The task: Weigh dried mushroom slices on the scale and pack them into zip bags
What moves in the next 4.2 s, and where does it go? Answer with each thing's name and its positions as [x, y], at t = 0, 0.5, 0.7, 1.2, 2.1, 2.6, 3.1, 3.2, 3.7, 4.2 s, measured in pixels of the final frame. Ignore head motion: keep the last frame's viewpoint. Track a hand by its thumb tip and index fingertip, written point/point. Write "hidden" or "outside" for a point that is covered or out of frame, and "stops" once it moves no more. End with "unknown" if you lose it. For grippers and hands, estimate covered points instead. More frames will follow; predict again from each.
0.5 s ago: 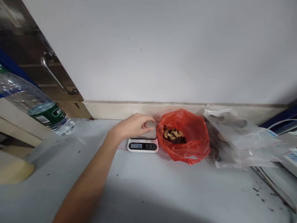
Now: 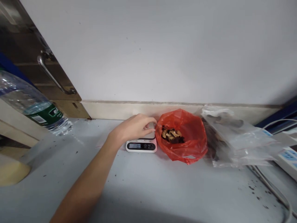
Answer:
clear zip bag for mushroom slices: [239, 135] [239, 135] [239, 132] [215, 124] [160, 128] [159, 131] [148, 124] [151, 126] [158, 127] [162, 132]
left hand: [153, 128]/[157, 127] [174, 129]/[171, 129] [169, 125]/[168, 117] [178, 115]/[173, 106] [160, 120]/[156, 120] [159, 128]/[153, 135] [149, 121]/[147, 128] [152, 123]/[151, 130] [157, 132]/[157, 136] [160, 129]/[157, 134]

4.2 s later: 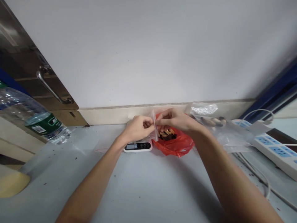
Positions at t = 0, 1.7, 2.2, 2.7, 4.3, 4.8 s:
clear zip bag for mushroom slices: [152, 129] [165, 117] [173, 112] [163, 111] [109, 141] [109, 136]
left hand: [152, 128]/[149, 132] [154, 108]/[150, 103] [175, 108]/[174, 96] [154, 103]/[149, 102] [119, 140]/[122, 127] [158, 130]/[157, 135]
right hand: [155, 124]/[159, 128] [186, 125]/[195, 131] [185, 126]/[183, 119] unknown

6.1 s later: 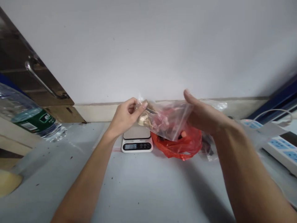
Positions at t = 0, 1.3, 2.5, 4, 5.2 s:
clear zip bag for mushroom slices: [165, 118] [148, 126] [162, 115] [103, 138] [105, 135]
left hand: [152, 103]/[139, 113] [148, 133]/[149, 138] [149, 103]/[145, 101] [104, 130]/[105, 128] [140, 120]/[146, 115]
right hand: [172, 94]/[168, 115] [149, 132]/[159, 134] [188, 123]/[184, 109] [105, 152]/[106, 152] [207, 105]/[200, 97]

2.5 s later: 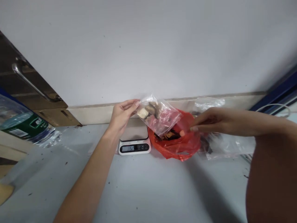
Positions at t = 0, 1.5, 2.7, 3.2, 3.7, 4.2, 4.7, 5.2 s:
clear zip bag for mushroom slices: [158, 115] [97, 141] [99, 139] stops
clear zip bag for mushroom slices: hidden hidden [210, 114] [207, 98] [156, 115] [149, 129] [147, 121] [153, 107]
left hand: [144, 103]/[141, 102] [99, 133]/[101, 131] [136, 121]/[142, 116] [170, 120]/[168, 104] [141, 106]/[129, 93] [153, 129]/[153, 136] [140, 117]/[141, 123] [134, 102]/[133, 95]
right hand: [185, 123]/[181, 108] [101, 156]/[102, 155] [205, 103]/[197, 95] [211, 81]/[213, 82] [167, 117]/[178, 127] [145, 130]/[161, 130] [161, 117]/[161, 117] [154, 119]/[155, 91]

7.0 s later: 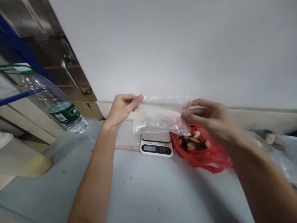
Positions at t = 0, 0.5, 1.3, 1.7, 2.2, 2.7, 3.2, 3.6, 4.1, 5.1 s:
clear zip bag for mushroom slices: [161, 115] [122, 133] [135, 138] stops
clear zip bag for mushroom slices: [281, 147] [281, 147] [281, 147] [281, 147] [295, 143] outside [187, 119] [175, 132] [173, 136] [185, 116]
left hand: [146, 95]/[140, 105] [122, 123]/[114, 127] [140, 130]/[140, 123] [159, 114]/[158, 118] [190, 129]/[190, 115] [206, 130]/[206, 117] [182, 104]/[172, 103] [178, 126]/[171, 125] [178, 133]/[176, 140] [164, 106]/[162, 100]
right hand: [178, 114]/[183, 112] [124, 146]/[122, 149] unknown

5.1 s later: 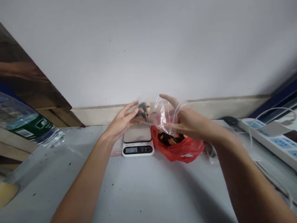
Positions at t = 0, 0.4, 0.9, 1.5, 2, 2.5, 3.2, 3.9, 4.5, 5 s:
clear zip bag for mushroom slices: [160, 115] [165, 117] [167, 118] [150, 104] [103, 140] [108, 141] [103, 138] stops
clear zip bag for mushroom slices: [229, 143] [229, 143] [229, 143] [229, 143] [229, 143] [229, 143] [229, 143] [231, 132] [159, 121] [146, 127]
left hand: [138, 107]/[138, 102] [156, 106]/[156, 106] [157, 99]/[160, 98] [128, 97]/[128, 96] [97, 130]/[91, 137] [116, 140]/[119, 128] [154, 124]/[154, 128] [173, 124]/[173, 119] [142, 106]/[138, 114] [146, 118]/[142, 121]

